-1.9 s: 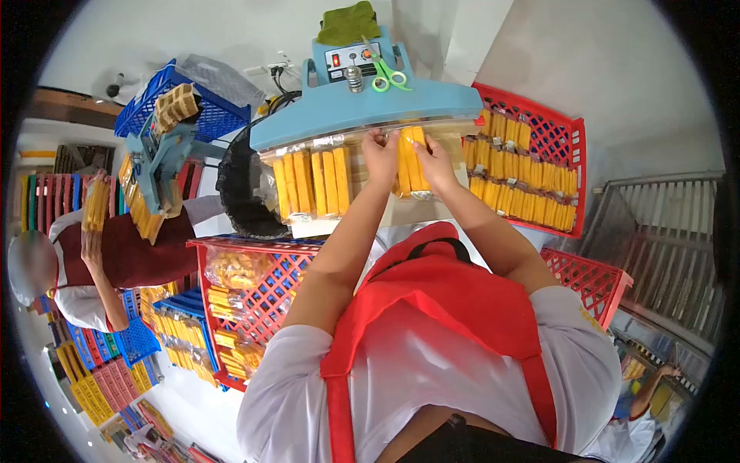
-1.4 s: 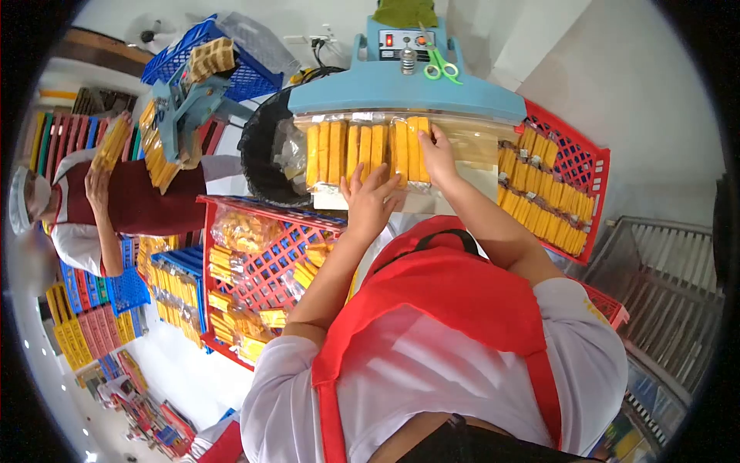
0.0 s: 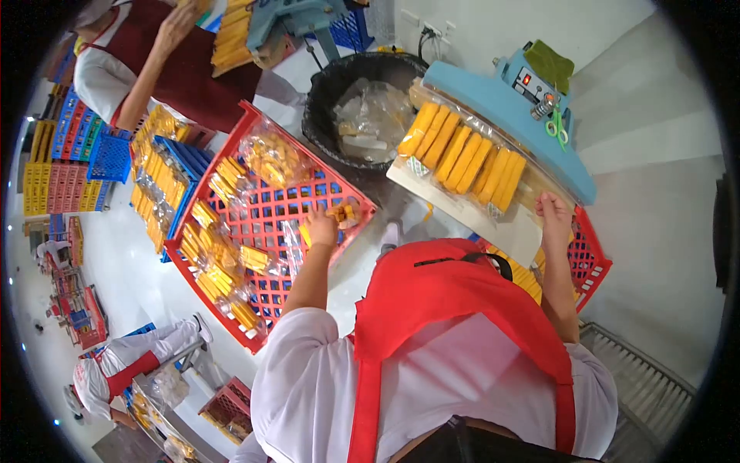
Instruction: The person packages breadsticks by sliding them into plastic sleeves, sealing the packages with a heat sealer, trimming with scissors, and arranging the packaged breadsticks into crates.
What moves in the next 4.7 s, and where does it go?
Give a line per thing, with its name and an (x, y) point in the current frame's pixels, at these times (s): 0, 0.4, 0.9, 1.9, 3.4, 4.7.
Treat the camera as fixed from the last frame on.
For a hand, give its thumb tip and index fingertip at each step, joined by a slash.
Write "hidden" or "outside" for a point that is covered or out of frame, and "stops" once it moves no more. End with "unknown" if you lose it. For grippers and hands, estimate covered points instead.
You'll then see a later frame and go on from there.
clear pack of breadsticks: (342, 215) (375, 208) (543, 180) (596, 190) (587, 249) (577, 265)
left hand: (334, 224)/(330, 217) (312, 189)/(312, 186) (489, 126)/(398, 48) (569, 179)/(538, 82) (563, 209)/(560, 199) (563, 214)/(562, 217)
right hand: (545, 196)/(541, 193) (487, 155)/(463, 153) (514, 170)/(503, 136) (554, 195)/(570, 157) (579, 227)/(577, 221) (581, 241)/(584, 232)

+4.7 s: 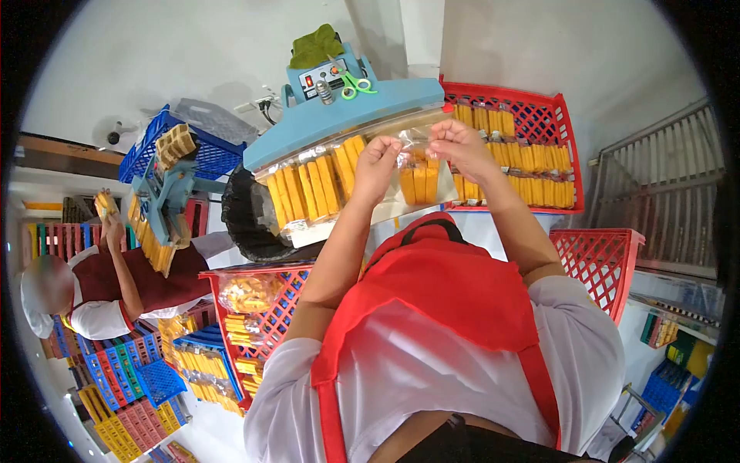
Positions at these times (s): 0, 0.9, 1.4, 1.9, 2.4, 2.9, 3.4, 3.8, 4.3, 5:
clear pack of breadsticks: (419, 176) (426, 186) (425, 183) (428, 186) (432, 177) (417, 150) (398, 156) (393, 159) stops
clear pack of breadsticks: hidden hidden hidden hidden hidden hidden (313, 315) (313, 315) (313, 315) (264, 294)
left hand: (398, 144)/(402, 145) (401, 145)/(403, 148) (416, 154)/(422, 150) (419, 161)/(423, 146) (418, 150)/(419, 146) (404, 129)/(396, 125) (389, 173)/(378, 157) (320, 283)/(314, 278) (340, 302)/(336, 294) (231, 313)/(237, 304)
right hand: (434, 140)/(430, 131) (434, 136)/(431, 127) (428, 143)/(427, 130) (429, 155)/(424, 156) (437, 138)/(434, 141) (424, 112)/(420, 117) (399, 135)/(396, 131) (396, 135)/(399, 132) (411, 128)/(409, 131) (298, 172)/(294, 171)

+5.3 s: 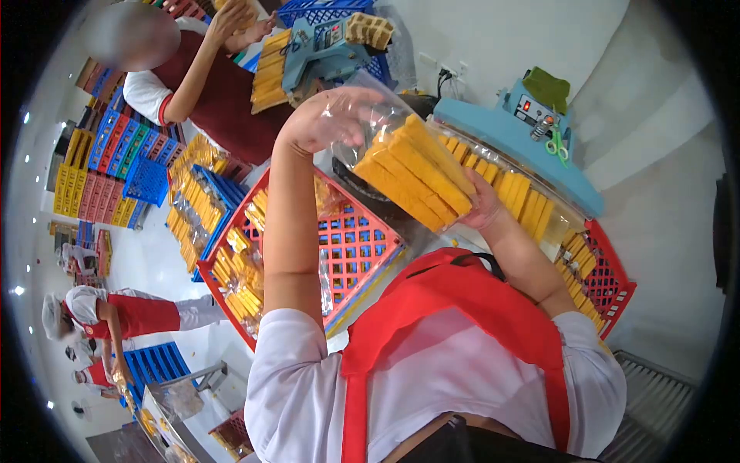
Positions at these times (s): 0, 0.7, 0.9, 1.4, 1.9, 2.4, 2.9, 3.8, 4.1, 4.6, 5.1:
clear pack of breadsticks: (413, 171) (524, 130) (546, 131) (603, 225) (581, 251) (580, 264) (572, 277) (568, 285) (570, 286) (568, 279) (568, 279)
left hand: (361, 102)/(379, 108) (509, 126)/(493, 80) (531, 126)/(523, 91) (593, 226)/(601, 185) (586, 240)/(585, 230) (584, 248)/(586, 246) (586, 250)/(587, 249) (572, 246)/(572, 240) (582, 254)/(584, 242) (576, 252)/(577, 234) (573, 251)/(574, 243)
right hand: (467, 166)/(430, 166) (546, 155)/(540, 127) (558, 174)/(568, 148) (604, 241)/(625, 230) (598, 253)/(598, 245) (600, 265)/(596, 264) (594, 261)/(592, 259) (591, 263)/(599, 251) stops

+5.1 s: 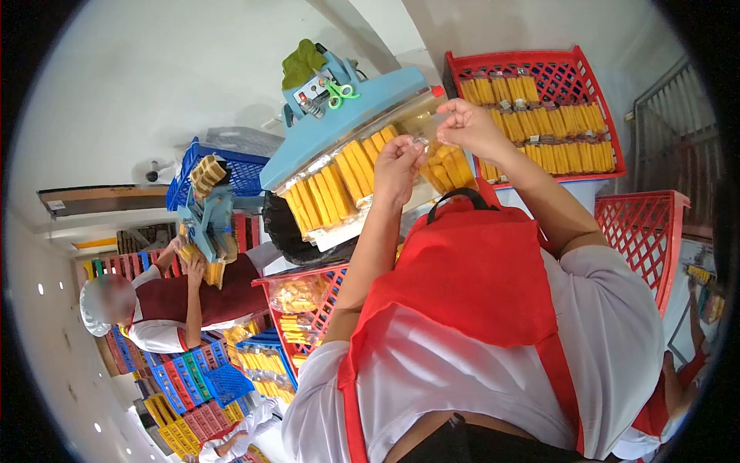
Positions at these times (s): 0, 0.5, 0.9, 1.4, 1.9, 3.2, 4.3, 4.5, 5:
clear pack of breadsticks: (446, 166) (445, 164) (445, 163) (441, 162) (442, 164) (440, 130) (420, 140) (420, 142) (426, 136)
left hand: (417, 146)/(411, 138) (416, 150)/(413, 151) (412, 142)/(412, 130) (415, 150)/(420, 140) (424, 145)/(428, 135) (411, 105)/(413, 103) (331, 286)/(327, 278) (329, 293)/(327, 284) (327, 282)/(325, 276)
right hand: (441, 133)/(438, 113) (440, 132)/(436, 117) (438, 128)/(434, 114) (437, 129)/(438, 117) (435, 135)/(427, 123) (437, 97)/(434, 104) (417, 114)/(419, 118) (416, 113)/(418, 116) (422, 112)/(426, 116)

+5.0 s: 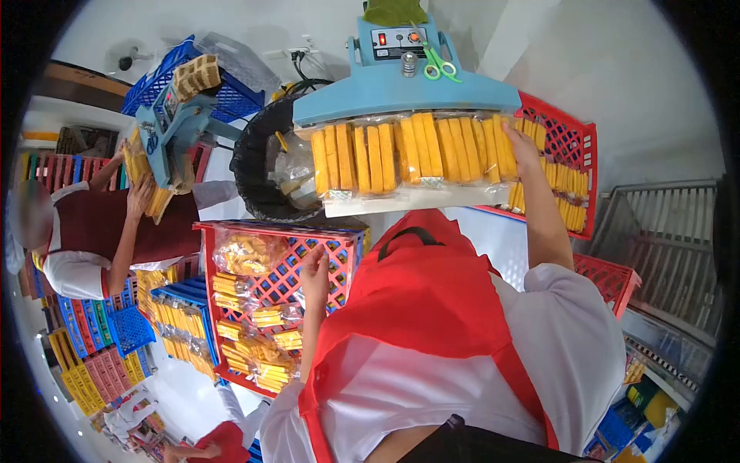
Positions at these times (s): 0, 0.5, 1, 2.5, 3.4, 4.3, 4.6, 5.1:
clear pack of breadsticks: (269, 316) (269, 316) (269, 316) (284, 297) (228, 287) (234, 285) (238, 283) (275, 283)
left hand: (326, 256)/(322, 247) (344, 195)/(341, 191) (331, 316)/(332, 319) (191, 389)/(192, 391) (213, 377)/(174, 384) (206, 369)/(183, 363) (208, 378)/(189, 352) (232, 371)/(222, 342)
right hand: (505, 125)/(498, 127) (512, 102)/(509, 101) (309, 144)/(311, 140) (221, 332)/(241, 361) (206, 300)/(213, 333) (220, 331)/(205, 324) (217, 340)/(199, 327) (198, 335)/(167, 320)

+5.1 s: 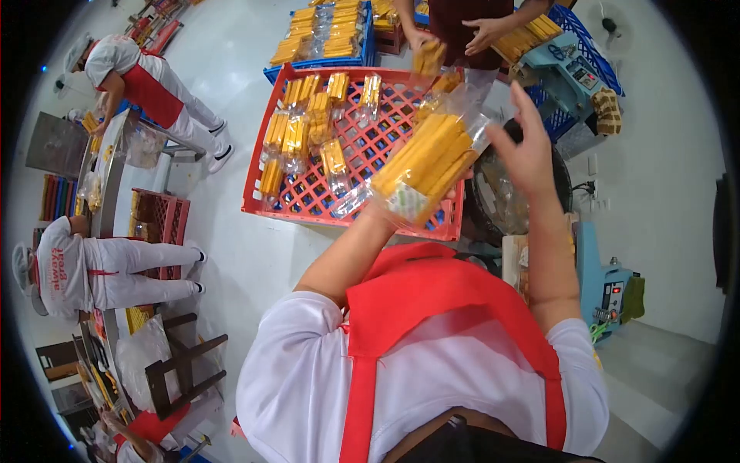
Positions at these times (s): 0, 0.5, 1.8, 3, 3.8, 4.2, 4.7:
clear pack of breadsticks: (425, 164) (390, 162) (411, 193) (315, 135) (339, 123) (301, 128) (290, 105)
left hand: (405, 135)/(455, 139) (324, 153)/(366, 140) (360, 164)/(388, 155) (255, 135)/(280, 110) (230, 125)/(242, 116) (233, 160)/(248, 128) (216, 131)/(225, 103)
right hand: (492, 126)/(511, 90) (488, 136)/(474, 129) (448, 215)/(444, 165) (353, 139)/(335, 83) (401, 129)/(398, 103) (347, 141)/(340, 94) (345, 139)/(346, 80)

